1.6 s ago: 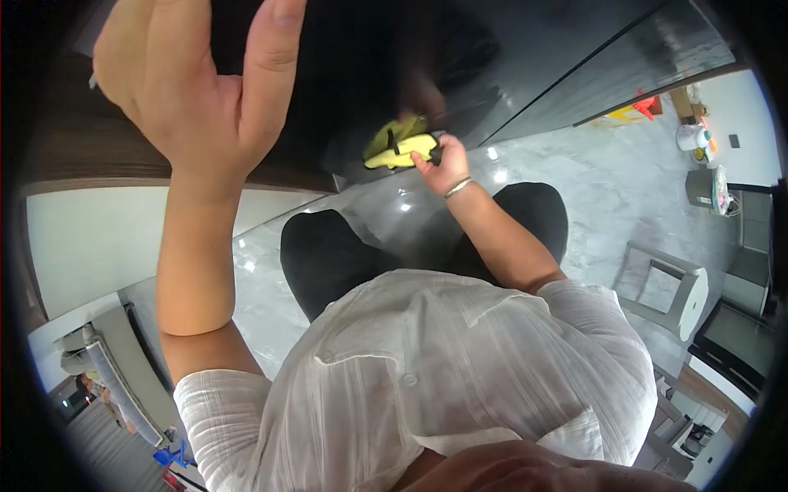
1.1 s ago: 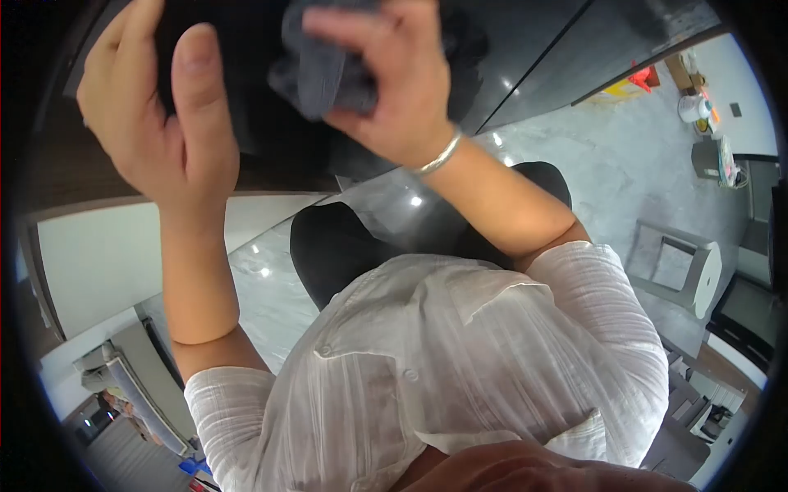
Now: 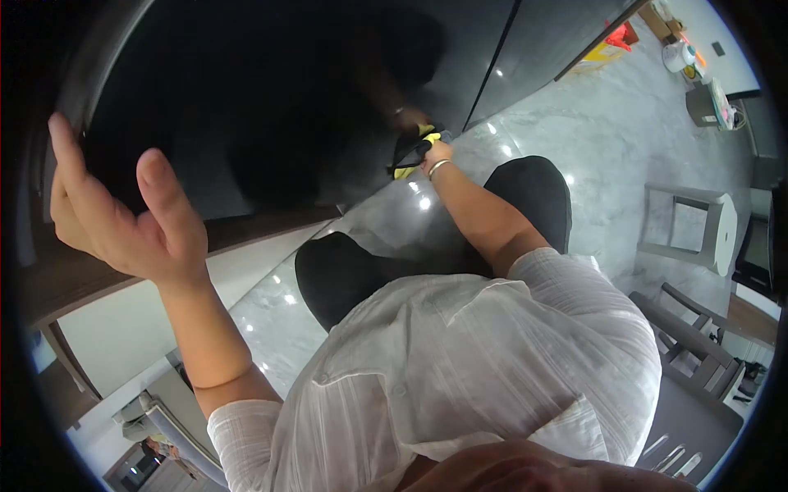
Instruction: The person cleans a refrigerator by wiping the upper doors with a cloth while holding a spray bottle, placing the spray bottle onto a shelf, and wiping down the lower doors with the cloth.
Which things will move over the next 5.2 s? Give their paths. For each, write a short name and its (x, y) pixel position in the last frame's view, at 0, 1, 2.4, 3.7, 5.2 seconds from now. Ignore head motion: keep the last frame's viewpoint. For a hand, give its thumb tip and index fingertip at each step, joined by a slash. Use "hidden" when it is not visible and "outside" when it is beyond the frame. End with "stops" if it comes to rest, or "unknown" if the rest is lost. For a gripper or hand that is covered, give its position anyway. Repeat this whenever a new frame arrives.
yellow and gray cleaning cloth: (416, 150) (457, 45) (445, 134) outside (446, 127)
right hand: (428, 135)/(434, 132) (452, 47)/(475, 20) (457, 102)/(437, 106) (357, 56)/(351, 2) (439, 117)/(437, 120)

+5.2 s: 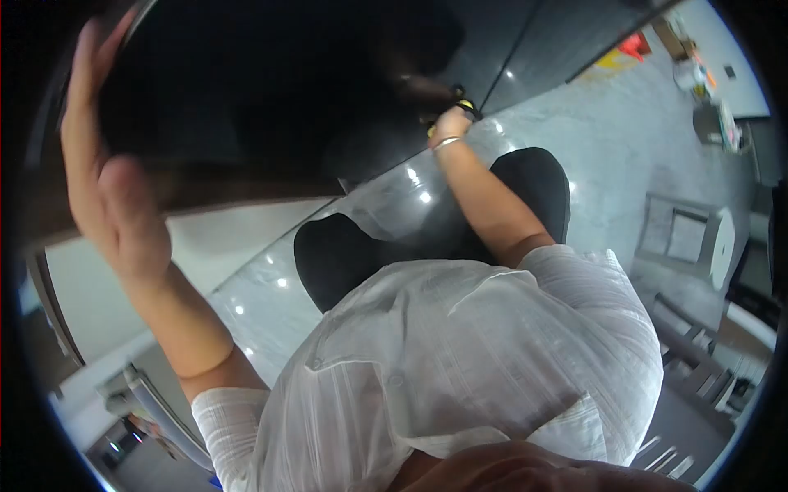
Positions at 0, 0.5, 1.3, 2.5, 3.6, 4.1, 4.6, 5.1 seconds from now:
yellow and gray cleaning cloth: (458, 113) (453, 70) (489, 119) (429, 149) (511, 63) hidden hidden (608, 48)
right hand: (452, 103)/(450, 106) (417, 95)/(424, 68) (498, 111)/(490, 105) (436, 141)/(424, 141) (500, 55)/(507, 55) unknown

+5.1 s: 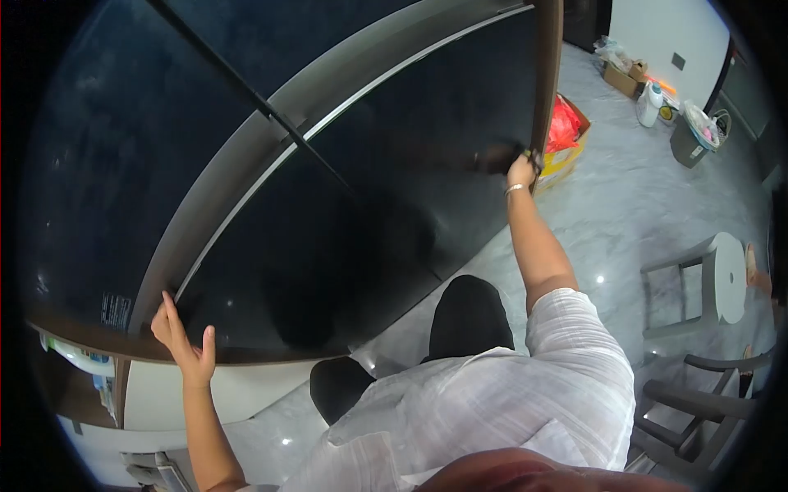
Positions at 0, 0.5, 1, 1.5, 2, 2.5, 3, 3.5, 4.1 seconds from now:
yellow and gray cleaning cloth: (529, 162) (371, 151) (513, 18) (294, 161) (167, 314) (167, 332) (277, 357) (164, 330) (239, 214)
left hand: (210, 326)/(164, 294) (207, 322)/(165, 293) (207, 324)/(164, 295) (208, 329)/(162, 299) (190, 378)/(158, 362) outside outside (179, 351)/(152, 338) (183, 341)/(157, 327)
right hand: (523, 148)/(534, 144) (362, 187)/(339, 158) (488, 26)/(493, 6) (283, 177)/(263, 160) (189, 334)/(160, 332) (193, 359)/(186, 356) (296, 374)/(295, 375) (189, 335)/(147, 336) (257, 223)/(219, 210)

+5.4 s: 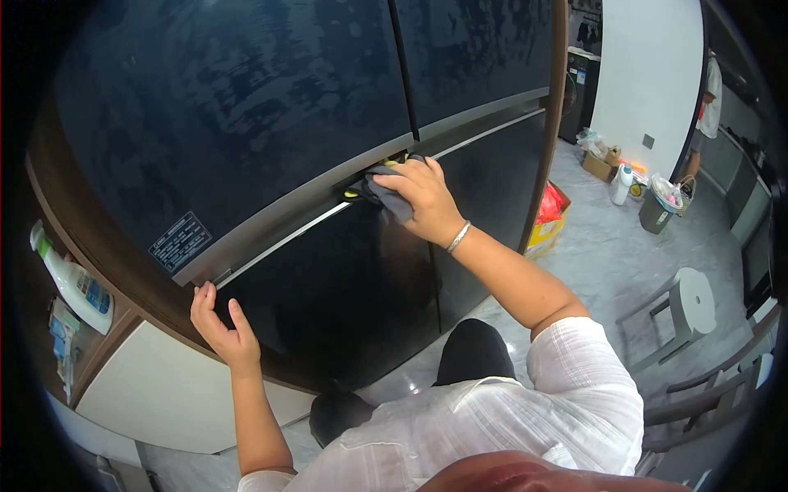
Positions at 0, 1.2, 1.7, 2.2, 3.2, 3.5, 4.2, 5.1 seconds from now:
yellow and gray cleaning cloth: (385, 188) (389, 235) (466, 106) (444, 116) (493, 115) (542, 98) (540, 99) (551, 142)
left hand: (230, 302)/(211, 285) (292, 274)/(263, 243) (293, 271)/(265, 243) (295, 273)/(265, 243) (299, 270)/(267, 242) stops
right hand: (389, 201)/(376, 181) (404, 243)/(388, 224) (462, 107)/(474, 78) (425, 122)/(417, 91) (481, 118)/(477, 91) (530, 82)/(541, 69) (525, 75)/(534, 58) (556, 113)/(559, 116)

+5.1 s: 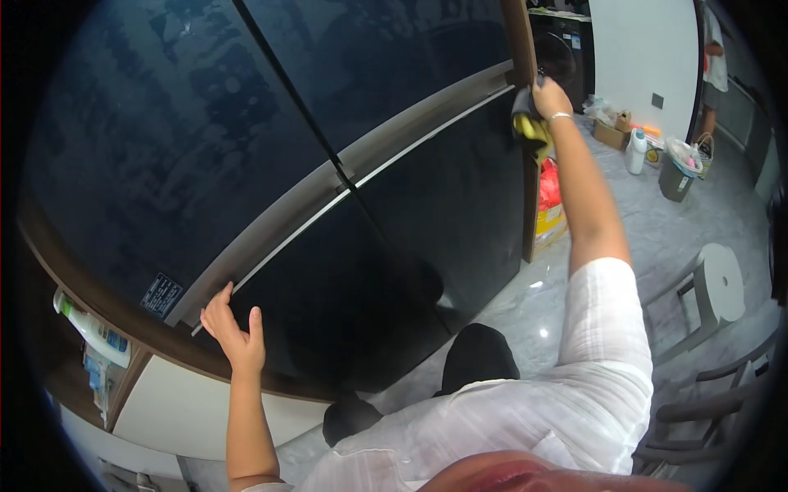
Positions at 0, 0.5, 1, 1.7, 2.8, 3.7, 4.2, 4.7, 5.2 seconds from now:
yellow and gray cleaning cloth: (532, 121) (520, 108) (483, 50) (438, 69) (303, 184) (207, 393) (342, 211) (299, 251) (275, 301)
left hand: (257, 307)/(230, 285) (259, 306)/(229, 284) (263, 305)/(230, 285) (263, 306)/(230, 285) (271, 307)/(230, 284) (269, 320)/(225, 286) (269, 330)/(226, 292) (298, 374)/(281, 350) (287, 381)/(274, 361)
right hand: (531, 87)/(538, 89) (542, 77)/(534, 74) (455, 47)/(468, 27) (425, 73)/(429, 55) (286, 200)/(286, 189) (199, 382)/(194, 378) (330, 212)/(327, 193) (284, 241)/(275, 223) (273, 264)/(253, 253)

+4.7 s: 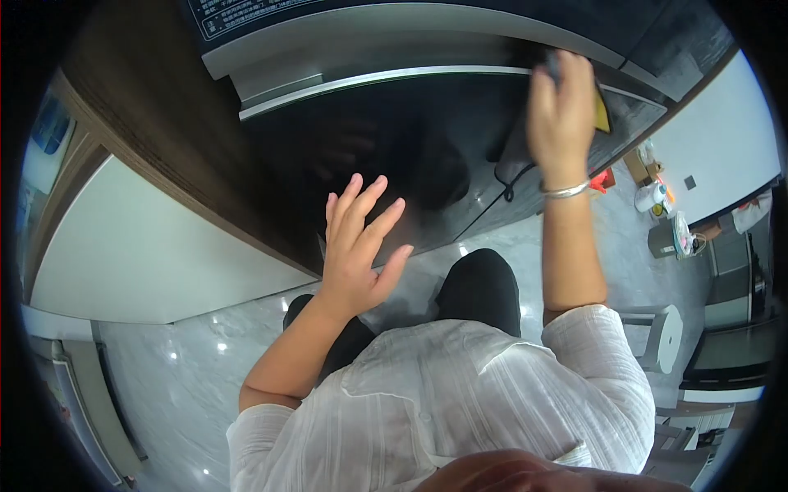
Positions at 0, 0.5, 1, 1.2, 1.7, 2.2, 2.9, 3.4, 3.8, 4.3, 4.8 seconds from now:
yellow and gray cleaning cloth: (560, 101) (477, 131) (464, 118) (544, 123) (519, 115) (420, 106) (609, 94) (659, 119) (647, 122) (644, 134) (633, 129)
left hand: (403, 248)/(402, 204) (392, 259)/(395, 220) (366, 236)/(373, 196) (353, 236)/(356, 199) (366, 228)/(374, 193) (333, 245)/(329, 216) (426, 137)/(452, 102) (461, 121)/(473, 67) (464, 126)/(476, 63) (471, 132)/(477, 64) (479, 136)/(480, 70)
right hand: (540, 73)/(552, 49) (519, 86)/(515, 52) (486, 96)/(479, 56) (574, 87)/(574, 64) (522, 90)/(522, 58) (325, 130)/(293, 97) (594, 101)/(598, 80) (664, 112)/(664, 101) (630, 109)/(633, 91) (664, 115)/(669, 102) (624, 106)/(637, 91)

